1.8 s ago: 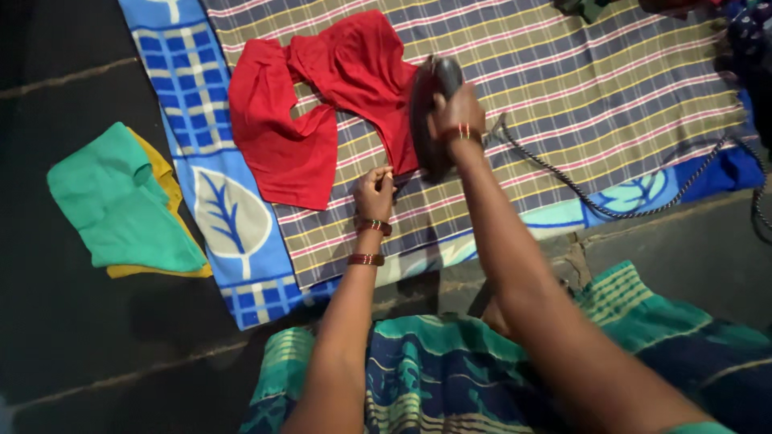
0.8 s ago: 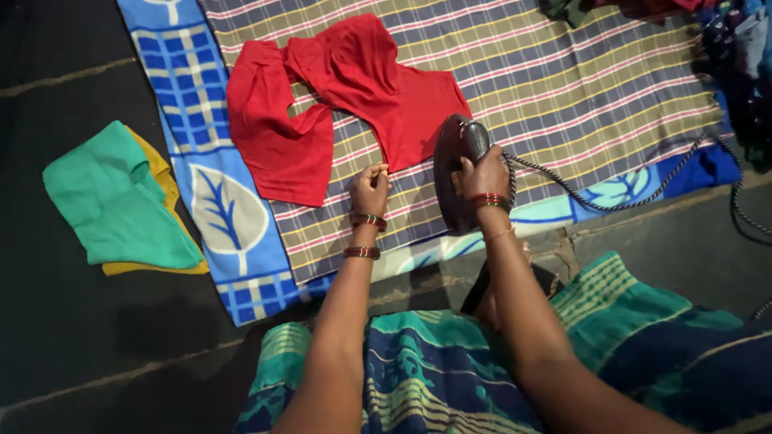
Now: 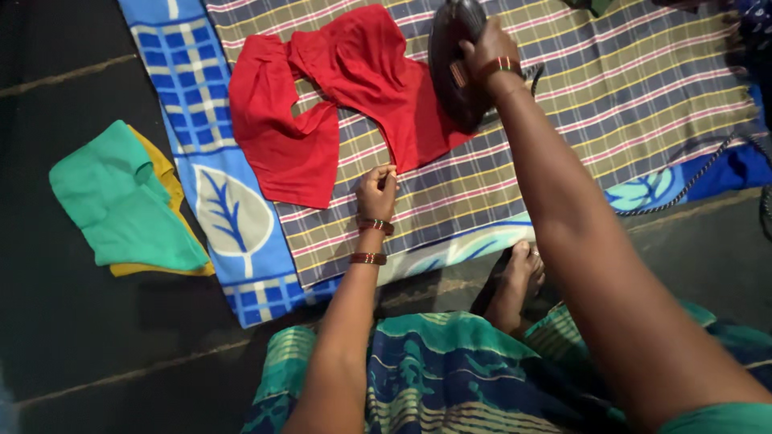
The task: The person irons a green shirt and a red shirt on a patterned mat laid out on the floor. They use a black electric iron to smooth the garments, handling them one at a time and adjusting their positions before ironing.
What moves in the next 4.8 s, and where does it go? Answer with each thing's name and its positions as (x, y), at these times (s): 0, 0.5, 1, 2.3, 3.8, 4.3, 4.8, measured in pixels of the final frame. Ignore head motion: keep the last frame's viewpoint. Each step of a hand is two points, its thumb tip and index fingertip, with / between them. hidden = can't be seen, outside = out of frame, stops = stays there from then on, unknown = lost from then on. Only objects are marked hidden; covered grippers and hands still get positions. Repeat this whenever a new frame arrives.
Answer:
black electric iron: (460, 60) (485, 160) (475, 117) (476, 142) stops
left hand: (392, 172)/(394, 167) (394, 172)/(394, 168) (394, 174)/(394, 170) (395, 179)/(395, 174) (453, 112)/(452, 103) (458, 114)/(451, 109) (455, 102)/(450, 99)
right hand: (464, 44)/(494, 27) (487, 147)/(515, 135) (479, 101)/(508, 87) (480, 130)/(507, 116) stops

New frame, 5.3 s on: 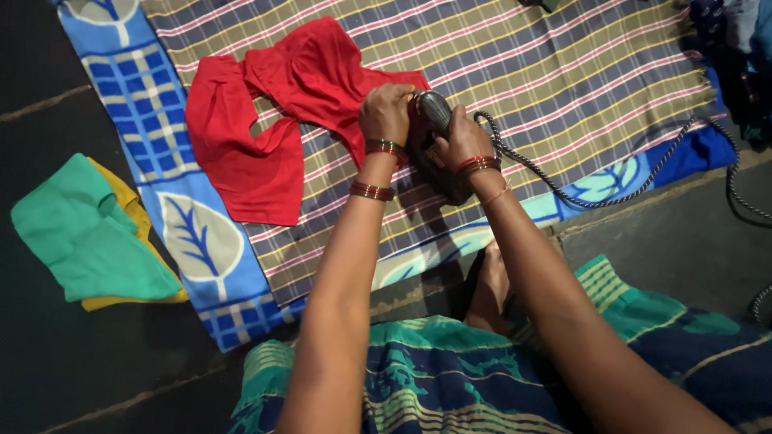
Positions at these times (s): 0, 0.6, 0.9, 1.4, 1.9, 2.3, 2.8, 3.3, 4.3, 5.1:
left hand: (408, 95)/(410, 90) (403, 92)/(421, 79) (416, 93)/(436, 81) (441, 82)/(439, 70) (434, 74)/(435, 63) (416, 76)/(433, 66) (409, 84)/(424, 81) (394, 95)/(403, 78) (408, 101)/(406, 95) (356, 158)/(342, 144)

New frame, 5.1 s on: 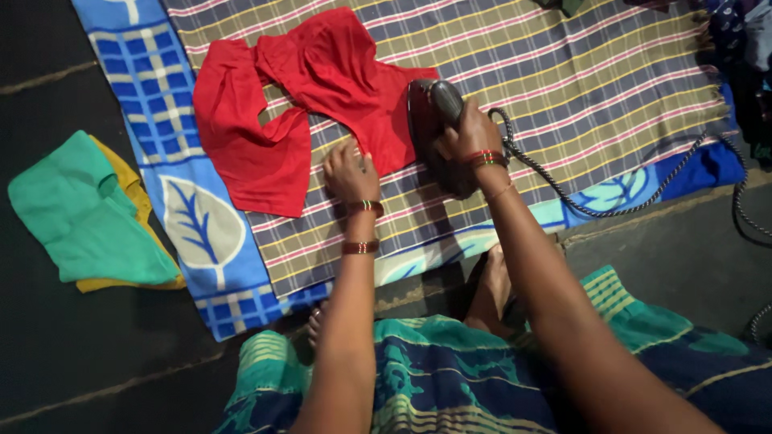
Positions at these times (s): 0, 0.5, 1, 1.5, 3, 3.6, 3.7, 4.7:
black electric iron: (442, 135) (421, 74) (429, 128) (413, 74) stops
left hand: (368, 153)/(355, 138) (370, 165)/(357, 148) (373, 169)/(360, 148) (375, 170)/(362, 151) stops
right hand: (448, 128)/(470, 108) (427, 63)/(449, 44) (433, 120)/(456, 96) (413, 66)/(437, 45) (456, 84)/(456, 75) (467, 105)/(475, 92) (467, 106)/(476, 94) (468, 113)/(474, 105)

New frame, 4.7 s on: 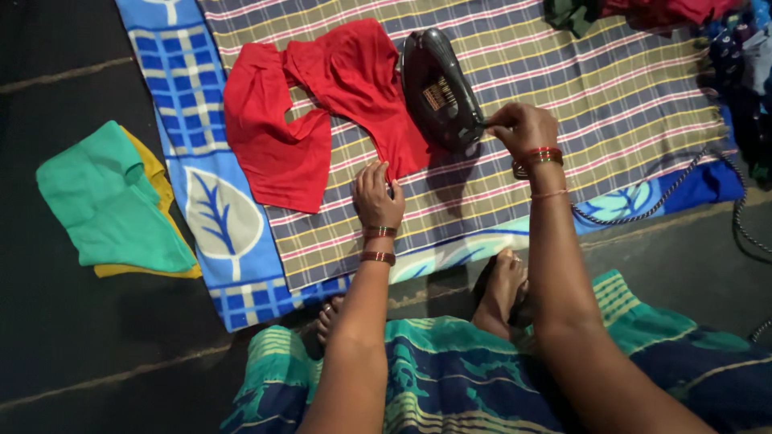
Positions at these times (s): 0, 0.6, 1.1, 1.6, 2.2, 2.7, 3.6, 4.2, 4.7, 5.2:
black electric iron: (440, 90) (433, 75) (445, 167) (429, 114) (432, 159) (434, 105) (419, 165) (411, 165) (402, 162) (415, 187)
left hand: (393, 180)/(384, 163) (395, 180)/(386, 163) (395, 175)/(385, 161) (398, 174)/(382, 159) (388, 165)/(382, 160) (392, 129)/(382, 138) (373, 121)/(360, 110) (349, 148)/(336, 139) (342, 158)/(340, 153) (346, 157)/(344, 151)
right hand: (488, 129)/(494, 122) (446, 71)/(458, 63) (452, 170)/(470, 157) (435, 109)/(453, 95) (439, 155)/(458, 141) (442, 99)/(462, 84) (423, 166)/(443, 144) (418, 166)/(433, 144) (407, 161)/(423, 138) (418, 190)/(439, 171)

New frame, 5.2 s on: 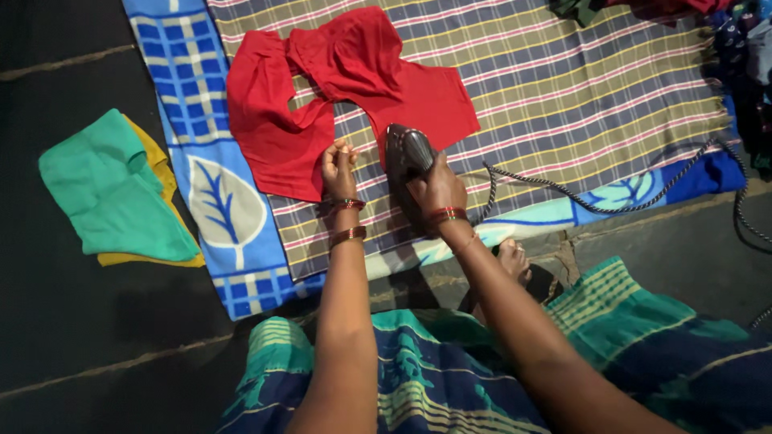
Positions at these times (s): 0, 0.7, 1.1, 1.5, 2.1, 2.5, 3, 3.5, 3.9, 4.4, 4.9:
black electric iron: (415, 177) (424, 167) (434, 141) (429, 64) (429, 77) (429, 52) (431, 62) (446, 97) (455, 134) (446, 57) (464, 118)
left hand: (344, 149)/(343, 143) (357, 150)/(355, 145) (388, 164)/(379, 144) (410, 168)/(394, 138) (413, 167)/(395, 138) (413, 167)/(396, 136) (409, 167)/(394, 139) stops
right hand: (418, 180)/(439, 162) (433, 166)/(449, 150) (433, 131)/(457, 131) (429, 51)/(454, 47) (433, 66)/(457, 51) (435, 46)/(458, 28) (438, 49)/(459, 31) (453, 90)/(476, 74) (462, 125)/(486, 112) (456, 45)/(477, 28) (472, 110)/(495, 96)

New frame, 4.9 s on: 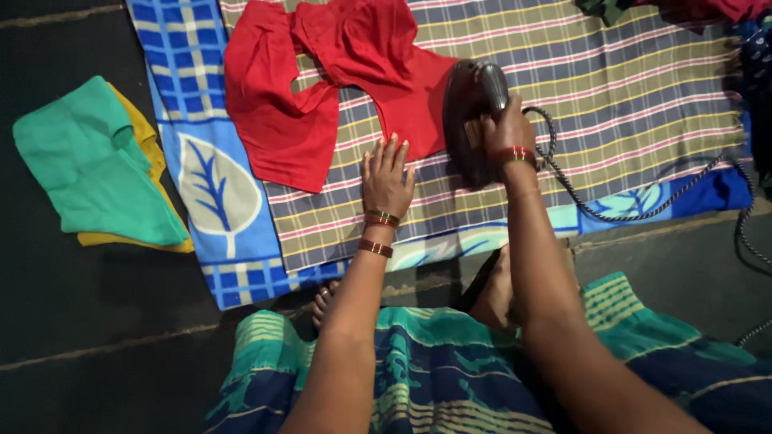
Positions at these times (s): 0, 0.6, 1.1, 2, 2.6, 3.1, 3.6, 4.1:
black electric iron: (475, 123) (473, 66) (481, 97) (480, 87) (480, 120) (479, 77) (478, 138) (472, 109)
right hand: (484, 115)/(509, 103) (484, 55)/(512, 38) (491, 86)/(519, 72) (490, 78)/(518, 64) (490, 112)/(517, 102) (489, 68)/(516, 54) (483, 128)/(513, 122) (476, 95)/(502, 89)

